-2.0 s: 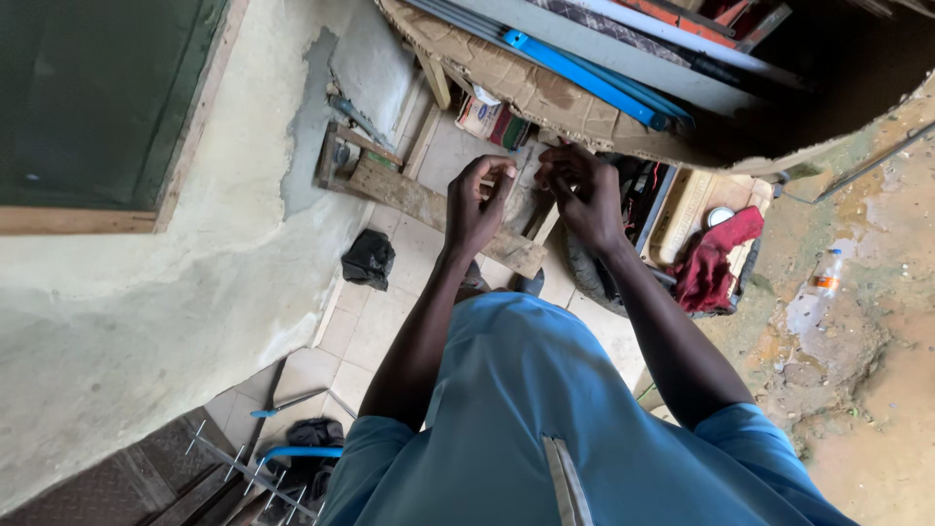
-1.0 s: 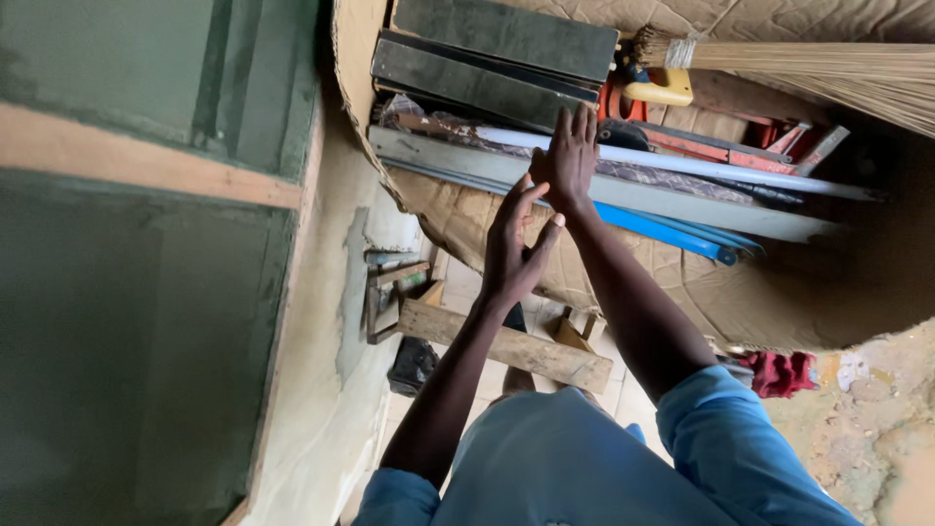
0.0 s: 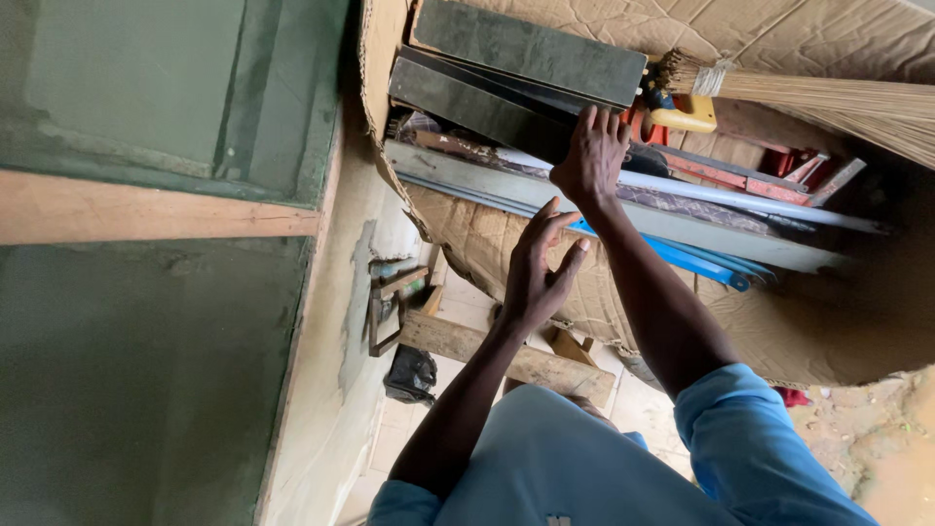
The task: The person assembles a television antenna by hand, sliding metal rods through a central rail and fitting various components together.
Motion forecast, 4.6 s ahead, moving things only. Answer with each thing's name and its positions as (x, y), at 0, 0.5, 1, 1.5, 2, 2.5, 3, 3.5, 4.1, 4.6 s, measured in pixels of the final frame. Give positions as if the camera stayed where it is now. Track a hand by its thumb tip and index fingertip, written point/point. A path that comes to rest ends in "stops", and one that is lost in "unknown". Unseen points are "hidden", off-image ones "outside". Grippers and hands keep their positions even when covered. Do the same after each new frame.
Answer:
dark green-black boards (bunch): (500, 111) (530, 111) (595, 157) (648, 253) (677, 372) (659, 479) outside outside outside outside
left hand: (585, 244)/(575, 211) (596, 250)/(584, 225) (619, 285)/(582, 240) (658, 349)/(642, 315) (709, 439)/(693, 425) (661, 525)/(665, 520) outside outside outside outside
right hand: (570, 166)/(588, 122) (593, 209)/(628, 175) (642, 303)/(678, 259) (702, 412)/(726, 349) (763, 520)/(790, 462) outside/(763, 509) outside outside outside outside

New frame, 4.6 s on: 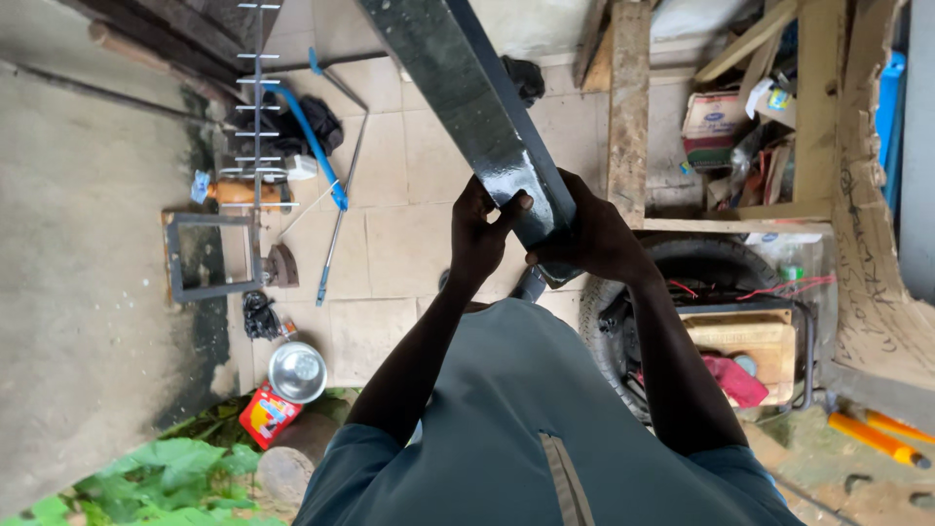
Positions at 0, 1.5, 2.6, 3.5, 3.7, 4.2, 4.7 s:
dark green-black boards (bunch): (460, 110) (159, 287) (109, 41) (268, 75) (288, 91) (329, 120) (333, 132)
left hand: (528, 199)/(516, 175) (251, 301)/(234, 298) (170, 98)/(138, 87) (270, 109)/(265, 117) (298, 107)/(292, 114) (312, 128)/(306, 132) (314, 137)/(310, 142)
right hand: (529, 261)/(548, 171) (283, 322)/(239, 248) (219, 138)/(193, 66) (332, 110)/(338, 116) (344, 125)/(350, 130) (346, 134)/(349, 138) (345, 151)/(347, 151)

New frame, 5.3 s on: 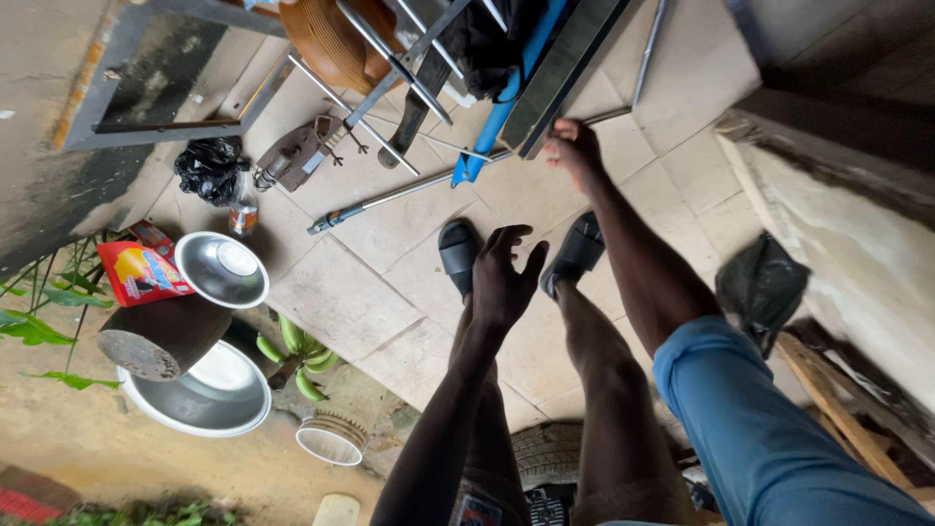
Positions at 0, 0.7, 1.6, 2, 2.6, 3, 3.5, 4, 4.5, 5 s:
left hand: (545, 247)/(530, 228) (613, 405)/(582, 369) outside outside outside outside outside outside outside outside
right hand: (549, 133)/(556, 120) (677, 288)/(668, 267) outside outside outside outside outside outside outside outside

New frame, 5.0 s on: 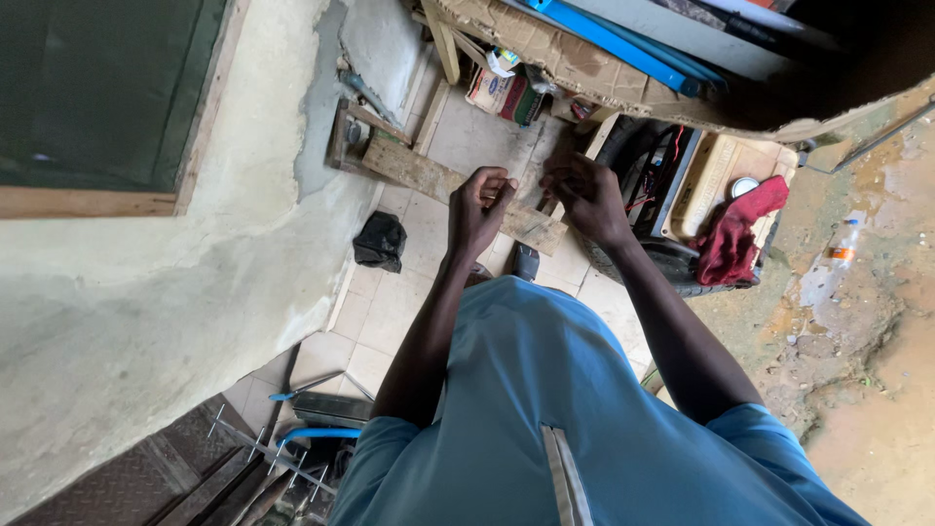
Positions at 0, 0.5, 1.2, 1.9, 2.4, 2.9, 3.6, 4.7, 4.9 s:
dark boards with brown edges (bunch): hidden hidden outside outside outside outside outside (468, 116) (402, 188)
left hand: (514, 183)/(506, 174) (535, 82)/(528, 74) outside outside outside outside outside (485, 181)/(444, 166) (438, 250)/(396, 244)
right hand: (550, 185)/(545, 167) (562, 84)/(560, 76) outside outside outside outside outside (534, 149)/(531, 144) (487, 207)/(482, 206)

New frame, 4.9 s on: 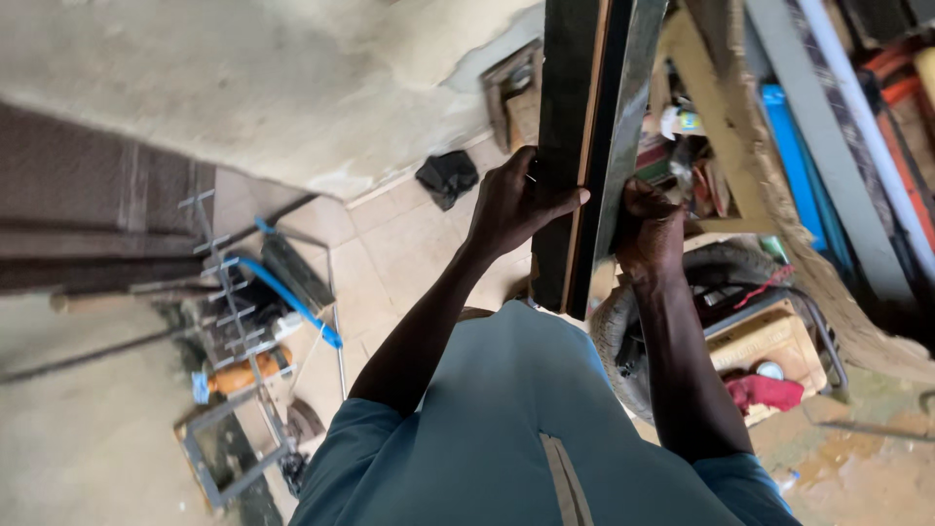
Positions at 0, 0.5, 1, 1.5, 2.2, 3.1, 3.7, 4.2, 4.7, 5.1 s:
dark boards with brown edges (bunch): (592, 131) (380, 239) (256, 333) (202, 352) (193, 367) (252, 294) (301, 272) (306, 275) (294, 276) (283, 274)
left hand: (585, 199)/(550, 169) (403, 302)/(386, 279) (293, 375)/(277, 366) (261, 363)/(249, 369) (232, 367)/(232, 380) (265, 329)/(269, 333) (260, 306)/(264, 311) (278, 313)/(283, 317) (267, 312)/(272, 315) (242, 313)/(246, 316)
right hand: (636, 204)/(632, 200) (444, 257)/(429, 261) (314, 332)/(293, 295) (288, 364)/(210, 322) (260, 366)/(210, 328) (294, 293)/(301, 279) (304, 281)/(310, 265) (301, 288)/(312, 271) (311, 285)/(315, 267) (266, 304)/(267, 292)

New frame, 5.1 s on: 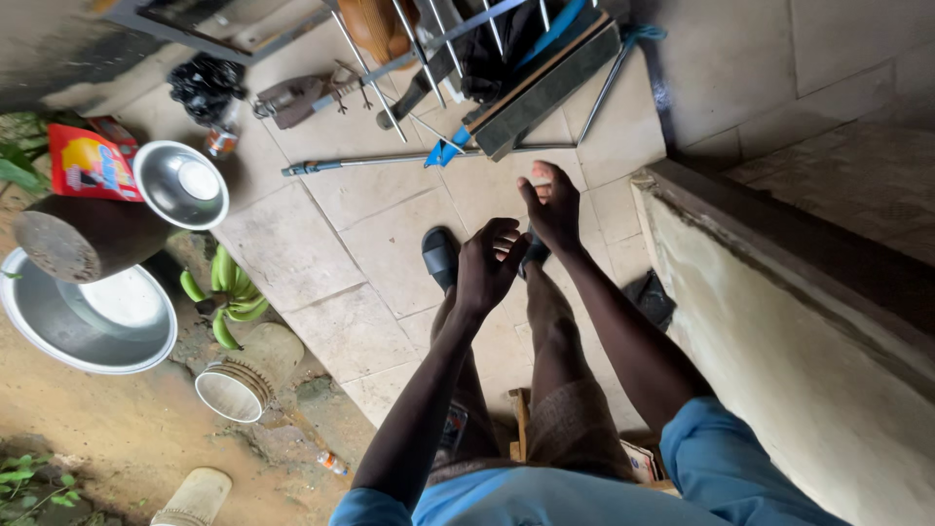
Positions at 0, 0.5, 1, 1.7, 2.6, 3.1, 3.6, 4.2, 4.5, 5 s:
left hand: (527, 240)/(516, 223) (545, 305)/(528, 285) (618, 366)/(595, 328) (566, 385)/(559, 338) outside outside outside outside outside outside
right hand: (521, 183)/(538, 166) (589, 244)/(603, 211) (660, 342)/(680, 297) (586, 422)/(622, 390) outside outside outside outside outside outside

